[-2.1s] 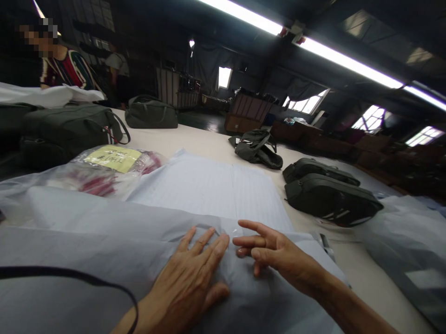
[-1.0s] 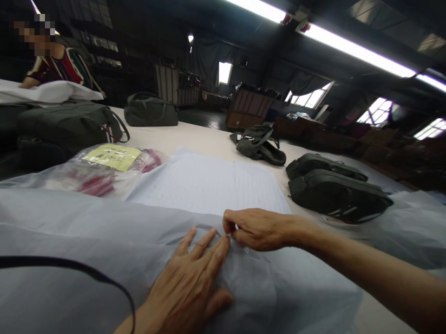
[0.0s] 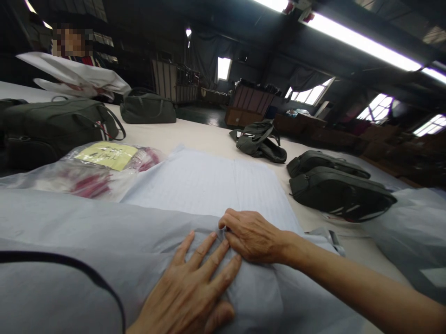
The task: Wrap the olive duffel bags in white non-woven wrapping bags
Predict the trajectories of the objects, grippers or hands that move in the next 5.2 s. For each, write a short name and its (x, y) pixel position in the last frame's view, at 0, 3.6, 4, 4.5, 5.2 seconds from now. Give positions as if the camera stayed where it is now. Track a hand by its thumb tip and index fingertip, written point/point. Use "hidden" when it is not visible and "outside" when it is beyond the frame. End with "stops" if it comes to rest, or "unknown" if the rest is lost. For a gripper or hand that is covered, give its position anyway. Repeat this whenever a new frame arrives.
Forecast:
duffel bag in white non-woven wrap: (178, 269) (180, 307) (142, 321) (115, 323) outside
piece of clear tape: (226, 229) (239, 251) stops
piece of clear tape: hidden (282, 247) (89, 280) (124, 248) (94, 267)
left hand: (224, 297)/(242, 258) (115, 248)/(128, 226) (117, 249)/(125, 232) (114, 250)/(122, 235) (78, 252)/(101, 230)
right hand: (229, 237)/(220, 232) (288, 272)/(275, 254) (95, 311)/(92, 291) (125, 274)/(131, 254) (85, 298)/(134, 232)

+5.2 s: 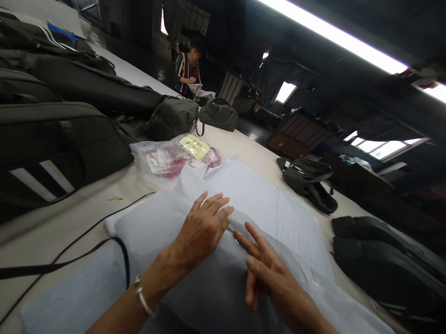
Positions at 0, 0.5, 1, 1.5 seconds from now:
duffel bag in white non-woven wrap: (223, 269) (222, 263) (225, 252) (227, 248)
left hand: (227, 219)/(235, 211) (229, 253)/(240, 249) (228, 255)/(239, 247) (228, 250)/(240, 244)
right hand: (250, 252)/(248, 222) (243, 259)/(237, 228) (256, 237)/(235, 235) (257, 237)/(239, 236)

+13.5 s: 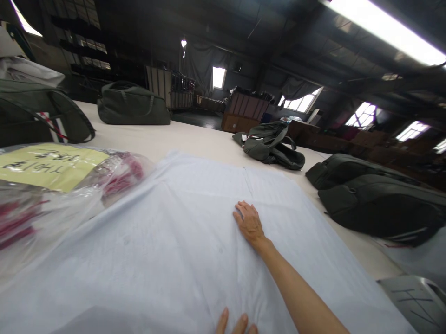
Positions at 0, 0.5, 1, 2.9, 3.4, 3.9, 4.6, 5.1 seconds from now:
white non-woven wrapping bag: (209, 250) (211, 249) (214, 253) (247, 243) (247, 248) (220, 245) (205, 239) (206, 240)
piece of clear tape: hidden hidden hidden hidden outside (318, 254) (228, 206) (246, 192)
right hand: (236, 213)/(235, 207) (235, 211)/(234, 204) (234, 212)/(233, 205) outside outside (324, 259)/(323, 257) (230, 209)/(233, 205) (238, 190)/(242, 190)

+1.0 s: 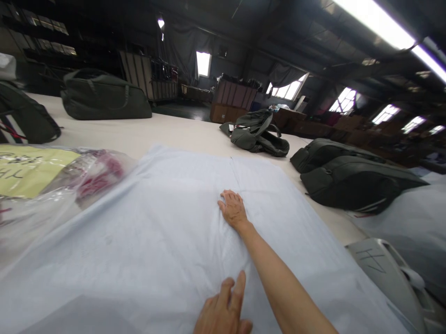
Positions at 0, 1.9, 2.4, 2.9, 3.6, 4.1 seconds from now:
white non-woven wrapping bag: (202, 241) (234, 229) (234, 233) (209, 234) (194, 230) (195, 230)
piece of clear tape: hidden hidden outside (292, 231) (213, 196) (230, 182)
left hand: (229, 309)/(242, 277) (230, 251)/(235, 240) (230, 249)/(234, 236) (239, 256)/(238, 235) (245, 257)/(238, 234) (245, 258)/(239, 234)
right hand: (221, 201)/(221, 195) outside outside (299, 234)/(299, 233) (218, 199)/(220, 195) (224, 181)/(229, 180)

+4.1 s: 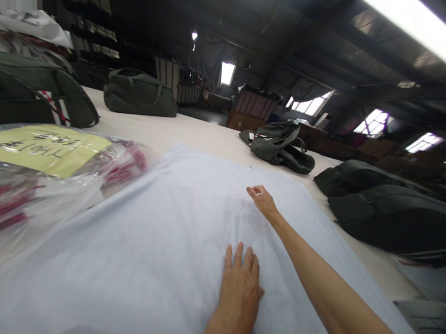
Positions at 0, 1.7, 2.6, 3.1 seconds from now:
white non-woven wrapping bag: (209, 241) outside hidden hidden
piece of clear tape: (256, 194) (252, 215) stops

